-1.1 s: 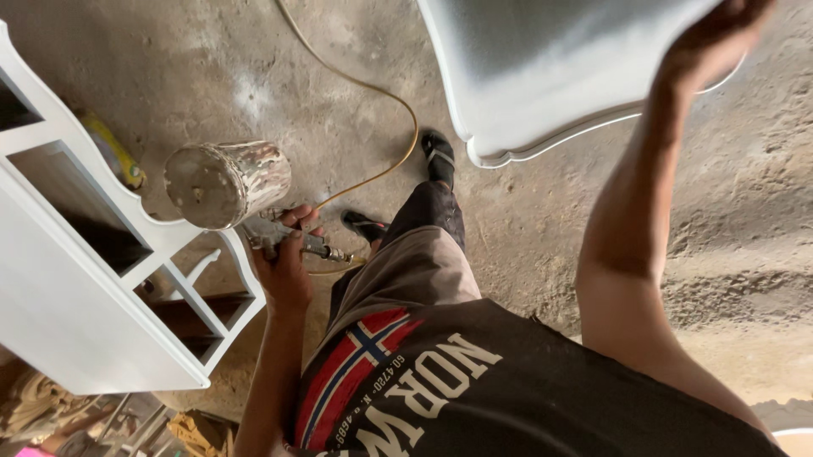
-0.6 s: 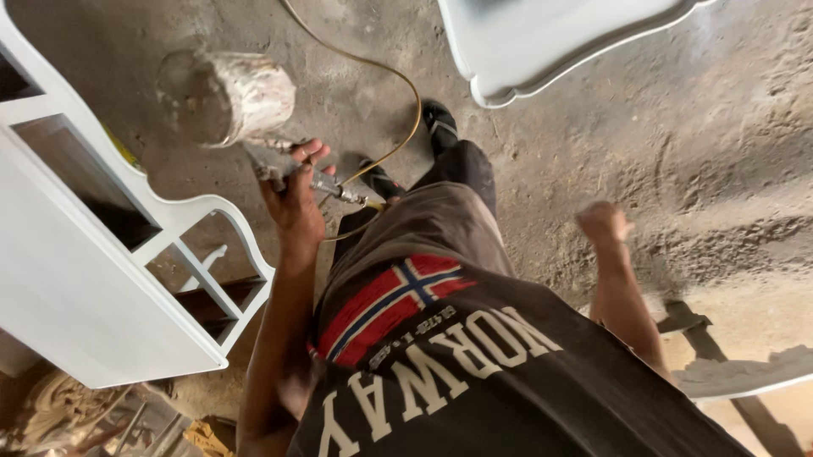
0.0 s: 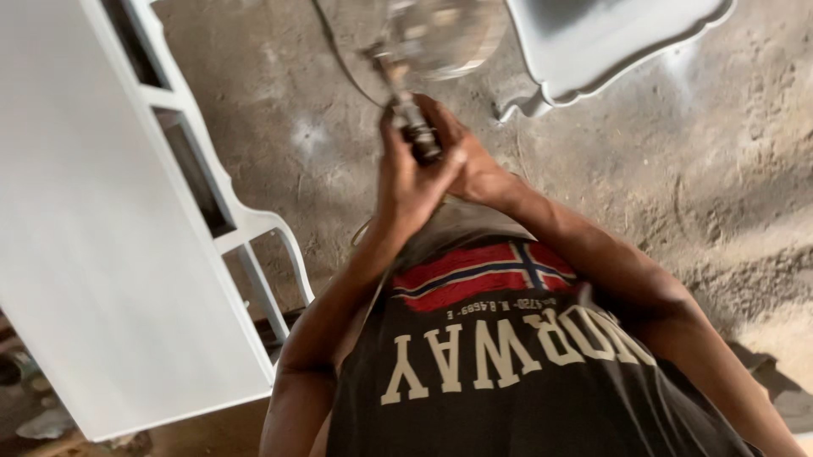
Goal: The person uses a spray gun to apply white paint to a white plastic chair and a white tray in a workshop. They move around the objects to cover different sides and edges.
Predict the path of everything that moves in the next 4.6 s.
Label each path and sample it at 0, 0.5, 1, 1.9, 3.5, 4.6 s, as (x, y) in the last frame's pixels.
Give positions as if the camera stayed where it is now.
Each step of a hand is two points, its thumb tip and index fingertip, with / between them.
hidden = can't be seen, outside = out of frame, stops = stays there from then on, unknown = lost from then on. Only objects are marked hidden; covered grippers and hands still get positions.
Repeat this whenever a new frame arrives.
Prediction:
metal spray gun with paint cup: (417, 66) (468, 109) (557, 139) outside (598, 28) hidden
yellow air hose: (349, 70) (349, 70) (349, 70) (506, 129) (517, 102) (553, 78)
left hand: (458, 147)/(401, 94) (463, 204)/(479, 186) (499, 223)/(481, 182) (468, 133)/(462, 134) (512, 66)/(501, 68) (554, 59)/(551, 49)
right hand: (421, 162)/(417, 122) (466, 207)/(458, 193) (514, 210)/(507, 186) outside (604, 52)/(594, 73) (705, 20)/(707, 16)

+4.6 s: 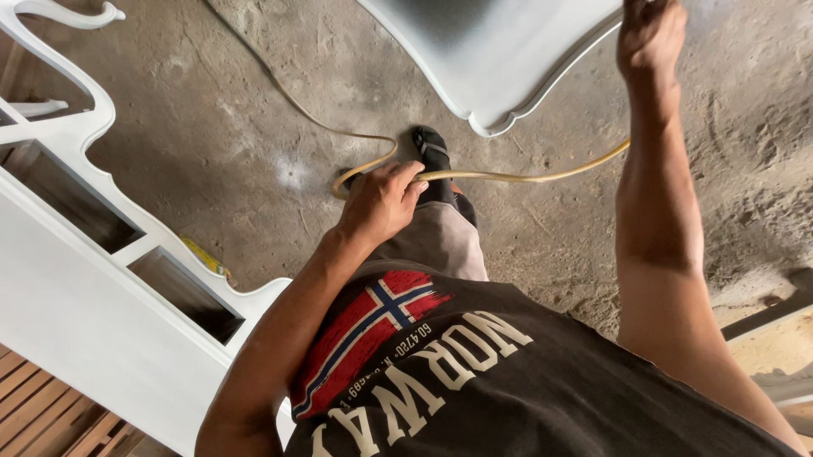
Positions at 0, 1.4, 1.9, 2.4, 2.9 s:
metal spray gun with paint cup: hidden hidden (560, 52) (614, 60) (246, 306)
yellow air hose: (445, 174) (438, 166) (427, 188) (395, 213) (260, 273)
left hand: (424, 183)/(418, 171) (408, 177)/(402, 161) (396, 187)/(389, 162) (353, 219)/(350, 190) (334, 295)/(335, 280)

